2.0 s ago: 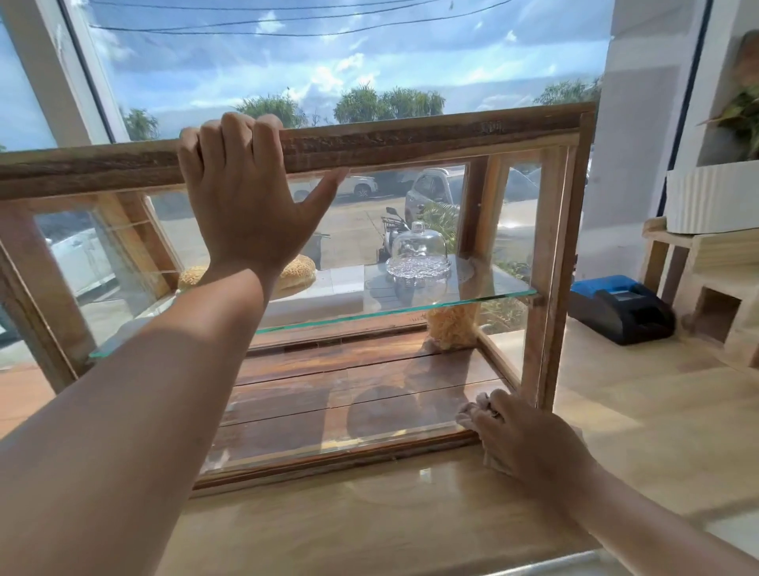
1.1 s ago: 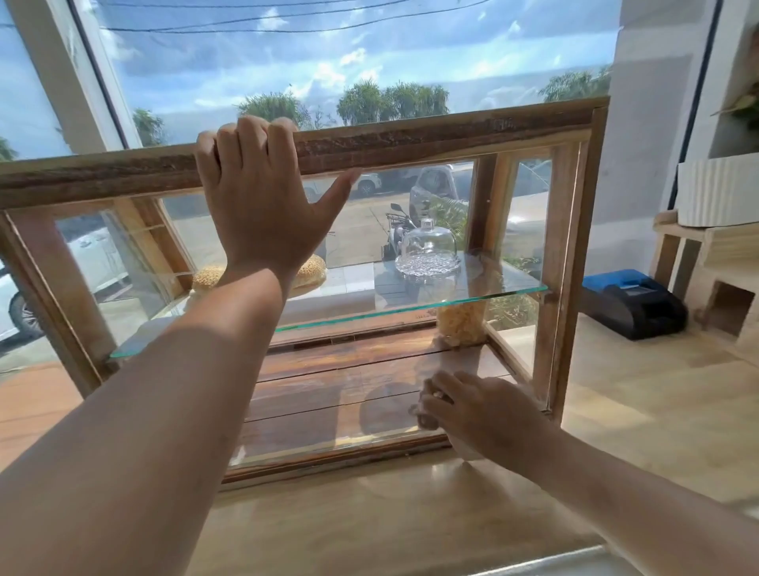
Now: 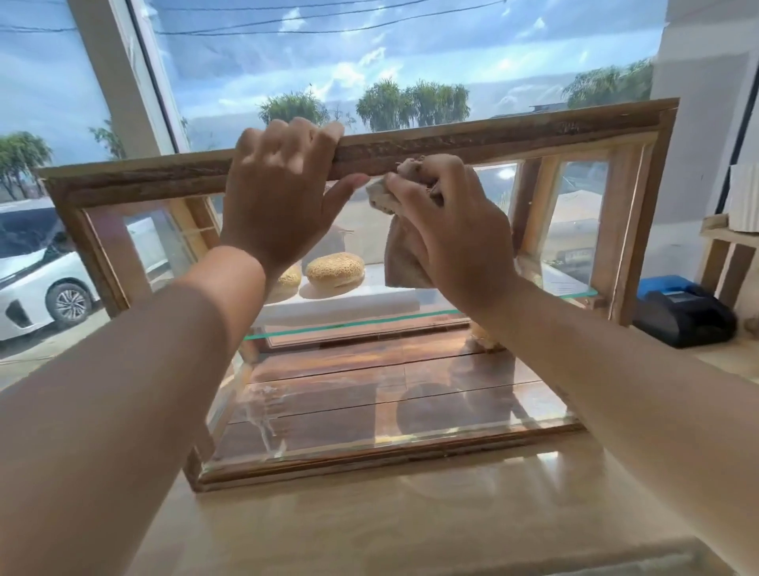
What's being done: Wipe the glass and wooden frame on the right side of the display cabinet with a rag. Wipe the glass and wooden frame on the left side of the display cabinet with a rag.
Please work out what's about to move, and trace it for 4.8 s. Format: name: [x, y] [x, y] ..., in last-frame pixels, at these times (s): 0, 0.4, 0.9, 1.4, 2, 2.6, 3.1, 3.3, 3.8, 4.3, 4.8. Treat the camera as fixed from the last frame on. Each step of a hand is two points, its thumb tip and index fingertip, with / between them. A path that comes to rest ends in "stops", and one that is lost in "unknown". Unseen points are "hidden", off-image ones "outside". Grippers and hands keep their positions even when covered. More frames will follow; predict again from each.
beige cloth rag: [406, 226] [411, 276] [413, 399] [412, 461] [466, 491] [345, 506] [343, 501] [348, 495] [324, 228] [202, 240] [173, 255]
left hand: [360, 160]/[321, 126] [373, 161]/[317, 134] [373, 158]/[318, 131] [391, 226]/[359, 158] [471, 522]/[465, 457] [334, 537]/[343, 494] [338, 527]/[341, 498] [333, 504]/[337, 490] [319, 233]/[310, 202] [194, 252]/[166, 221] [156, 266]/[131, 240]
right hand: [405, 200]/[399, 171] [407, 304]/[391, 277] [427, 423]/[402, 412] [430, 500]/[411, 456] [503, 434]/[502, 449] [442, 489]/[440, 487] [326, 295]/[327, 289] [309, 138]/[320, 108] [319, 148]/[360, 151] [323, 186]/[364, 144] [320, 185]/[364, 145]

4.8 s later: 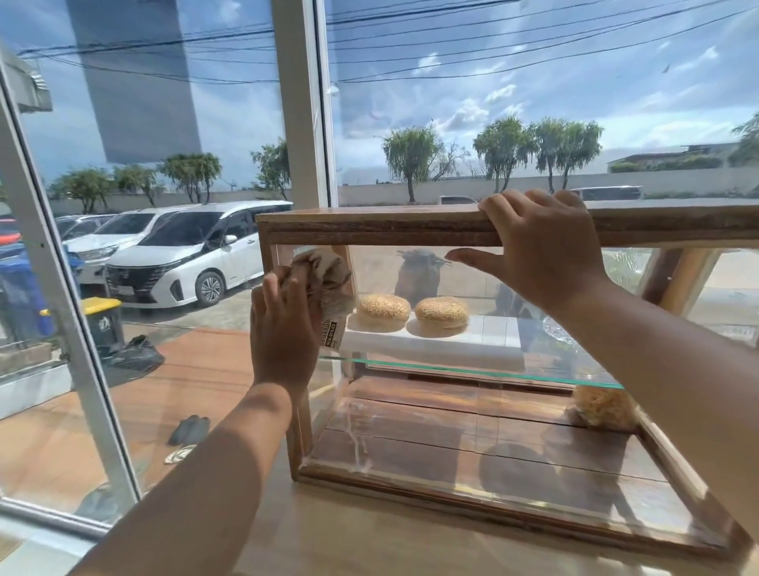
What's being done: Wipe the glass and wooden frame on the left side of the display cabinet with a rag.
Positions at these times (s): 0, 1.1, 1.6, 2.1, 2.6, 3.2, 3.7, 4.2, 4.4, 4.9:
beige cloth rag: [323, 285] [426, 311] [441, 289] [357, 294] [426, 323] [393, 317] [382, 342] [366, 348] [374, 351] [358, 344]
left hand: [310, 293]/[297, 270] [414, 323]/[415, 283] [426, 291]/[418, 274] [353, 297]/[336, 273] [418, 319]/[428, 299] [406, 319]/[381, 295] [371, 358]/[391, 325] [389, 346]/[372, 327] [388, 336]/[368, 329] [373, 354]/[352, 310]
right hand: [452, 248]/[496, 216] [451, 243]/[501, 217] [488, 249]/[518, 201] [474, 243]/[518, 212] [475, 241]/[521, 214] [474, 239]/[523, 214] stops

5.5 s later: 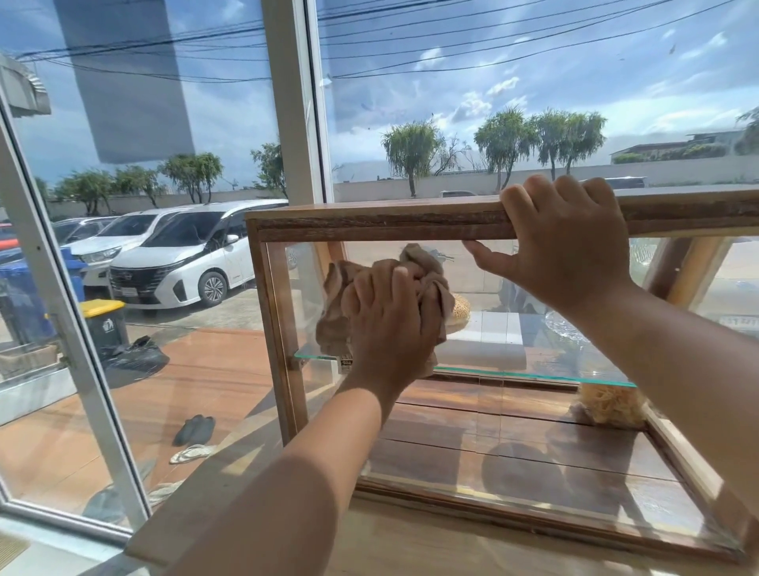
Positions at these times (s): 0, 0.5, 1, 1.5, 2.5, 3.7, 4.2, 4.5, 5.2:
beige cloth rag: [387, 303] [367, 292] [393, 300] [384, 305] [386, 363] [326, 335] [333, 292] [333, 348] [359, 312]
left hand: [424, 288]/[408, 277] [399, 264]/[379, 260] [435, 280]/[418, 270] [422, 292]/[412, 282] [422, 354]/[411, 347] [353, 325]/[331, 313] [347, 275]/[326, 273] [348, 330]/[331, 329] [388, 294]/[366, 291]

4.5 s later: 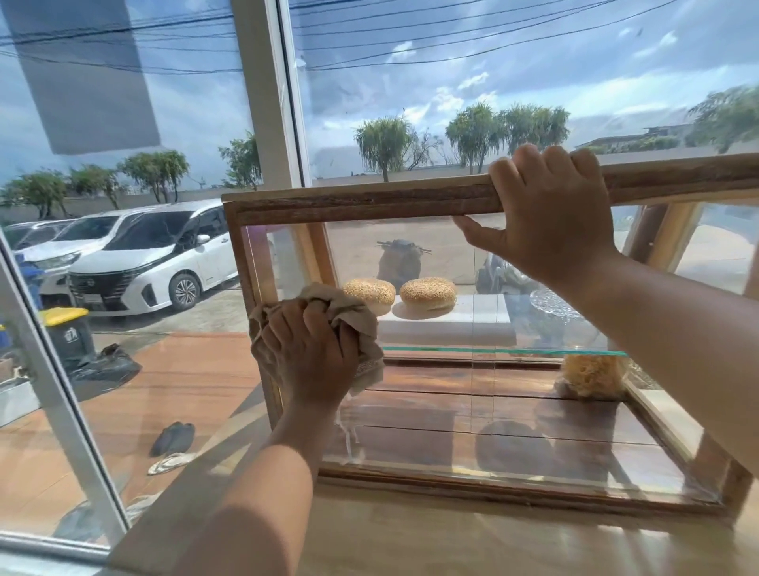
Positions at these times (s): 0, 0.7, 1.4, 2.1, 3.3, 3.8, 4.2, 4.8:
beige cloth rag: [323, 335] [349, 295] [389, 329] [404, 353] [349, 384] [346, 455] [341, 470] [338, 465]
left hand: [338, 315]/[319, 315] [378, 276]/[354, 274] [411, 309]/[392, 302] [429, 334]/[413, 326] [363, 373]/[350, 367] [346, 459]/[351, 441] [359, 476]/[322, 459] [344, 463]/[337, 452]

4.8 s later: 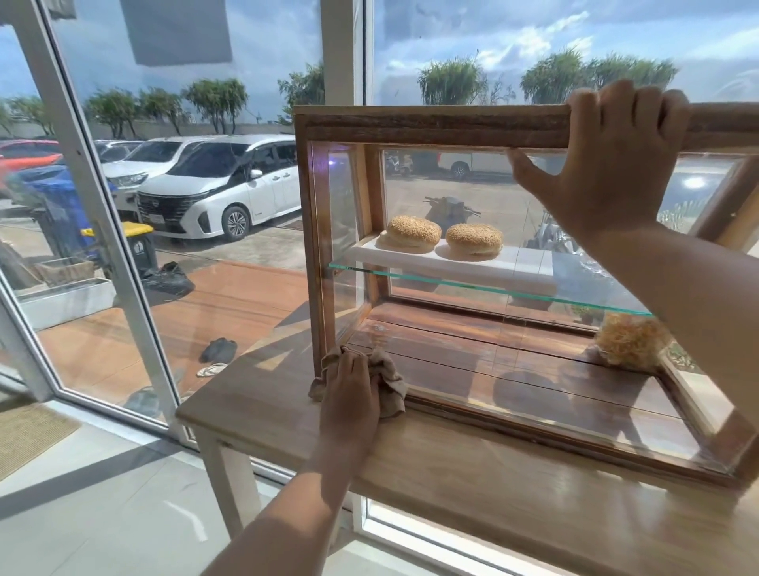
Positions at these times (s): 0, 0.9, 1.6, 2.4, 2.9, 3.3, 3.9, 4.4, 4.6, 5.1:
beige cloth rag: [365, 378] [360, 363] [371, 389] [332, 387] [416, 407] [410, 408] [450, 416] [329, 384] [367, 308] [362, 302]
left hand: [371, 377]/[366, 367] [371, 368]/[375, 358] [385, 395]/[378, 390] [350, 378]/[346, 375] [443, 411]/[437, 414] [425, 402]/[413, 403] [469, 416]/[460, 413] [343, 388]/[346, 374] [355, 302]/[350, 287] [353, 288]/[347, 279]
right hand: [520, 140]/[594, 107] [522, 141]/[593, 108] [524, 140]/[595, 107] [519, 155]/[594, 110] [505, 153]/[593, 116] [504, 156]/[593, 117] [505, 157]/[593, 118] [505, 156]/[593, 121] stops

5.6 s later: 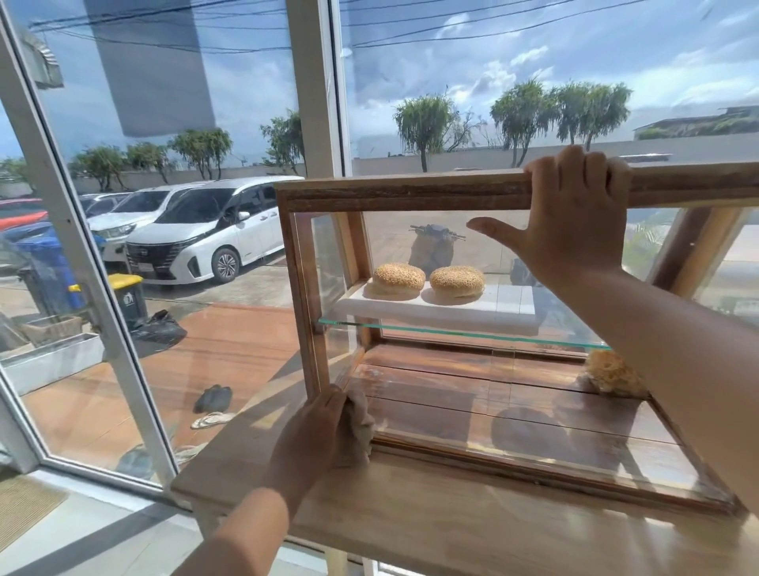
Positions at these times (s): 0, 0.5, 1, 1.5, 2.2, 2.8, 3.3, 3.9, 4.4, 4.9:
beige cloth rag: [352, 425] [378, 265] [385, 409] [424, 297] [438, 374] [499, 270] [476, 440] [390, 421] [438, 404] [459, 476]
left hand: [340, 410]/[347, 400] [350, 255]/[355, 236] [385, 404]/[387, 388] [392, 264]/[397, 257] [428, 373]/[435, 352] [484, 252]/[473, 237] [470, 430]/[478, 416] [387, 431]/[391, 406] [426, 392]/[423, 379] [452, 496]/[452, 439]
right hand: [476, 217]/[549, 181] [475, 216]/[547, 183] [475, 215]/[548, 179] [477, 218]/[547, 185] [477, 216]/[546, 181] [521, 195]/[540, 175] [520, 192]/[544, 173] [520, 191]/[545, 170] [517, 197]/[544, 167] [497, 454]/[522, 433]

